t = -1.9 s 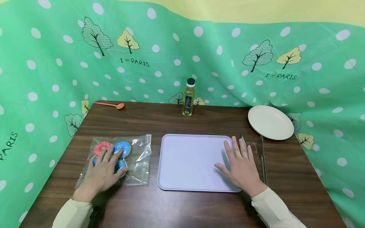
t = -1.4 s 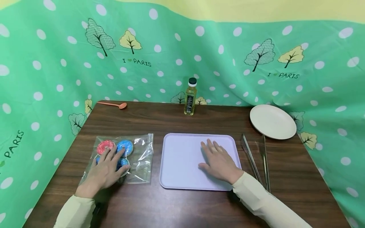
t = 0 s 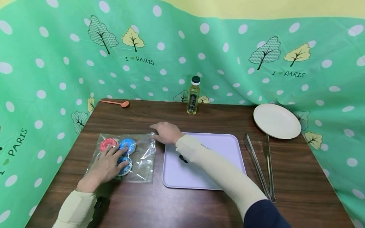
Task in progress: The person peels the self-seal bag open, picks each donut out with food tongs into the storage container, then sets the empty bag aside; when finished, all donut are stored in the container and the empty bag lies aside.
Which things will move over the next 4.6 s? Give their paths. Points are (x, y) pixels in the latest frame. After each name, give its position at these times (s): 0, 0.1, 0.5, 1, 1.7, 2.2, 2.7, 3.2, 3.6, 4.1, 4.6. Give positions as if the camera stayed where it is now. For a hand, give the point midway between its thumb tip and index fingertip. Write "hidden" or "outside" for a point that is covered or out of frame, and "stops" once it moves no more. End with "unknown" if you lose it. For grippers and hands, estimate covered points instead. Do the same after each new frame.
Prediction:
right hand: (156, 131) (153, 132) (151, 134) (154, 138) (160, 139) (165, 137) (158, 145) (163, 146) (160, 153) (162, 154) (158, 159)

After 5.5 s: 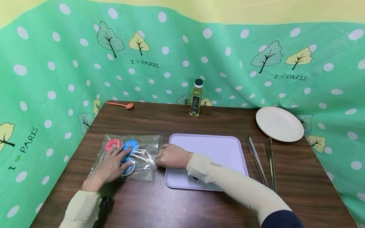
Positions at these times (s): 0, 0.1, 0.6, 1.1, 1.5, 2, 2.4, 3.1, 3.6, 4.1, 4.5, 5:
metal food tongs: (265, 169) (265, 169) (265, 169) (265, 169) (265, 169) (265, 169) (265, 169) (265, 166) (267, 167) (266, 164) (261, 156) (237, 151)
left hand: (136, 157) (136, 156) (136, 157) (136, 157) (136, 155) (137, 158) (135, 160) (134, 158) (133, 159) (132, 156) (130, 155) (128, 155)
right hand: (164, 165) (164, 165) (161, 172) (169, 171) (182, 171) (236, 164) (256, 165) (274, 174) (274, 180) (277, 176) (276, 169) (252, 161)

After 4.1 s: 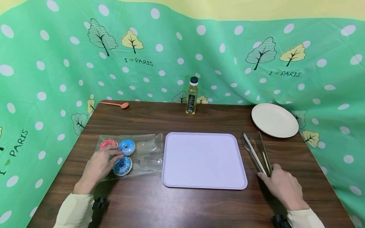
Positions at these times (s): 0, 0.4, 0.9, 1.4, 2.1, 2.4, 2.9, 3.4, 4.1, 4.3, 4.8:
metal food tongs: (261, 161) (257, 153) (232, 149) (201, 152) (178, 157) (171, 158) (163, 161) (160, 160) (160, 159) (164, 160) (161, 160)
right hand: (273, 173) (272, 165) (248, 158) (219, 160) (194, 160) (187, 160) (178, 161) (176, 159) (175, 160) (181, 160) (178, 161)

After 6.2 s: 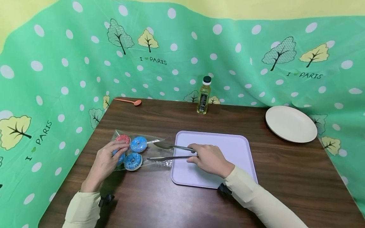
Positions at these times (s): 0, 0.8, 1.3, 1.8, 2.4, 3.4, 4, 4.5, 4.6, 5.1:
metal food tongs: (176, 153) (164, 156) (161, 156) (163, 153) (177, 152) (209, 150) (228, 149) (236, 150) (236, 150) (232, 150)
blue sprinkled donut with white base: (133, 161) (133, 161) (133, 161) (134, 157) (146, 152) (177, 144) (198, 140) (206, 139) (206, 140) (203, 140)
left hand: (132, 148) (131, 147) (132, 147) (135, 143) (135, 142) stops
right hand: (193, 155) (181, 157) (176, 156) (179, 154) (193, 154) (227, 156) (247, 156) (255, 157) (256, 158) (251, 157)

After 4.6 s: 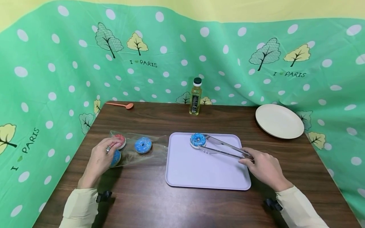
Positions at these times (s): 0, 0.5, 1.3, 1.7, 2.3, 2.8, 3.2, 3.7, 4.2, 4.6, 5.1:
metal food tongs: (228, 149) (223, 149) (212, 149) (205, 149) (192, 148) (179, 150) (172, 147) (168, 146) (166, 145) (167, 146) (177, 147)
left hand: (125, 143) (125, 144) (125, 144) (125, 145) (125, 145) (126, 145) (128, 147) (129, 147) (130, 149) (129, 150) (127, 149)
right hand: (247, 155) (243, 155) (230, 155) (222, 154) (207, 152) (193, 152) (186, 149) (182, 148) (180, 147) (181, 148) (193, 150)

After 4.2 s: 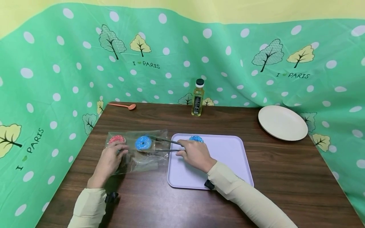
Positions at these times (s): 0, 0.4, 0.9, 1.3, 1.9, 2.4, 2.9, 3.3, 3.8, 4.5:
metal food tongs: (168, 146) (169, 147) (179, 148) (194, 148) (221, 147) (241, 151) (247, 156) (248, 158) (248, 157) (219, 149)
blue sprinkled donut with tan base: (144, 143) (144, 144) (152, 144) (165, 142) (192, 133) (213, 135) (220, 141) (221, 145) stops
right hand: (182, 148) (183, 149) (195, 151) (210, 153) (240, 155) (262, 160) (269, 167) (269, 170) (269, 169) (236, 157)

